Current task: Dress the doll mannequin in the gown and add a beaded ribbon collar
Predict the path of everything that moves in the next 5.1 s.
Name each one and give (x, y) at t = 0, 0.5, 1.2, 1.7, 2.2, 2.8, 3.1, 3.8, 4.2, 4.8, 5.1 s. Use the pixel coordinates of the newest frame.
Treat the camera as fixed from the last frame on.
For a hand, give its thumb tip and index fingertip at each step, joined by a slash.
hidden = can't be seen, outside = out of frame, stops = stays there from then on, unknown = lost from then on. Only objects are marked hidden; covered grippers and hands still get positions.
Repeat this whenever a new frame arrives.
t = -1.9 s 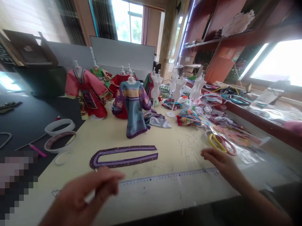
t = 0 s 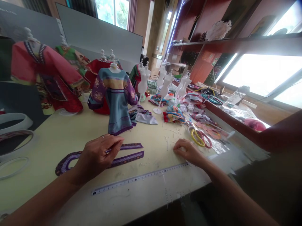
thin white bead strip: (174, 151) (179, 151) (120, 137) (123, 137) (123, 141) (124, 143) stops
left hand: (121, 144)/(123, 141) (122, 146)/(125, 142) (122, 140)/(125, 143) (121, 139)/(125, 140) (122, 142)/(124, 142) (122, 144)/(125, 147) (123, 145)/(126, 146) (124, 145)/(126, 148) (123, 144)/(125, 145) (121, 145)/(124, 147) (120, 147)/(123, 148)
right hand: (176, 150)/(175, 152) (180, 148)/(182, 153) (123, 136)/(123, 140) (128, 136)/(125, 137) (127, 141)/(123, 142) (125, 144)/(127, 146) (126, 145)/(128, 147) (127, 146)/(130, 148) (127, 145)/(125, 145) (127, 145)/(128, 148) (128, 145)/(129, 150)

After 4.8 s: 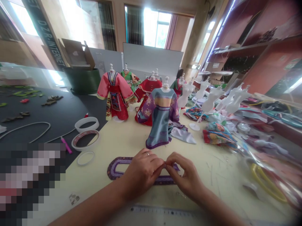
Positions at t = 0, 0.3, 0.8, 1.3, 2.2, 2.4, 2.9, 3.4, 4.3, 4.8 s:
thin white bead strip: (165, 163) (165, 163) (166, 165) (167, 162) (165, 161) (164, 162) (162, 160) (159, 161) (153, 161) (146, 161)
left hand: (162, 164)/(164, 167) (160, 166)/(163, 167) (162, 168)/(164, 171) (163, 164)/(164, 168) (165, 165)/(167, 162) (162, 165)/(166, 151) (159, 159)/(161, 160) (156, 156)/(160, 154) (147, 148)/(152, 147) (137, 155)/(144, 154)
right hand: (168, 166)/(168, 169) (168, 165)/(169, 171) (171, 169)/(171, 173) (173, 160)/(173, 165) (169, 162)/(170, 167) (171, 162)/(171, 166) (172, 161)/(173, 164) (173, 158)/(174, 160) (170, 157)/(171, 160) (163, 160)/(163, 162)

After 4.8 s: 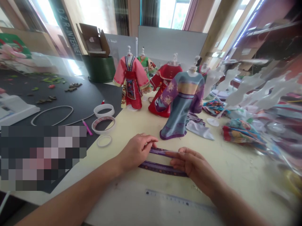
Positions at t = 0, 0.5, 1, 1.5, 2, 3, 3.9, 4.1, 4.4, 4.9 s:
thin white bead strip: (161, 150) (163, 150) (163, 151) (163, 151) (163, 151) (164, 152) (167, 153) stops
left hand: (152, 144)/(159, 143) (154, 145)/(160, 145) (154, 145)/(161, 145) (154, 145)/(161, 145) (155, 146)/(161, 146) (155, 148)/(163, 147) (154, 158)/(166, 154) stops

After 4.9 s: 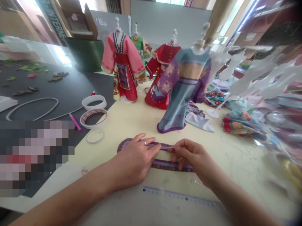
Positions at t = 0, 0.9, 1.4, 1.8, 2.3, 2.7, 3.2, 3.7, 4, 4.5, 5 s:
thin white bead strip: (165, 148) (167, 148) (168, 148) (168, 147) (168, 148) (168, 148) (168, 147) (170, 148) stops
left hand: (152, 156)/(163, 149) (154, 155)/(165, 149) (154, 156)/(164, 148) (153, 155)/(163, 147) (154, 155)/(164, 147) (154, 155)/(163, 147) (154, 155)/(164, 146) (162, 162)/(174, 153) (168, 170)/(177, 156) (165, 167)/(176, 154) (167, 166)/(177, 153)
right hand: (174, 146)/(176, 151) (179, 150)/(180, 155) (180, 152)/(180, 155) (180, 152)/(180, 156) (181, 153)/(181, 156) stops

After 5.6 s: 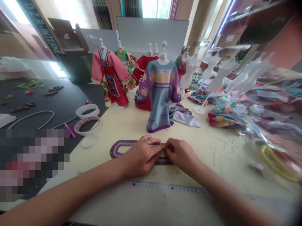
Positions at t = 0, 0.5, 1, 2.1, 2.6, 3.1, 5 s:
thin white bead strip: hidden hidden hidden (163, 145) (153, 146) stops
left hand: (158, 155)/(169, 148) (157, 155)/(168, 146) (157, 156)/(167, 146) (155, 151)/(163, 140) (139, 139)/(140, 138) (135, 134)/(135, 133) (133, 135)/(135, 133)
right hand: (170, 149)/(168, 151) (171, 149)/(169, 151) (168, 147)/(169, 150) (172, 145)/(170, 149) (174, 144)/(172, 143) (175, 140)/(173, 141) unknown

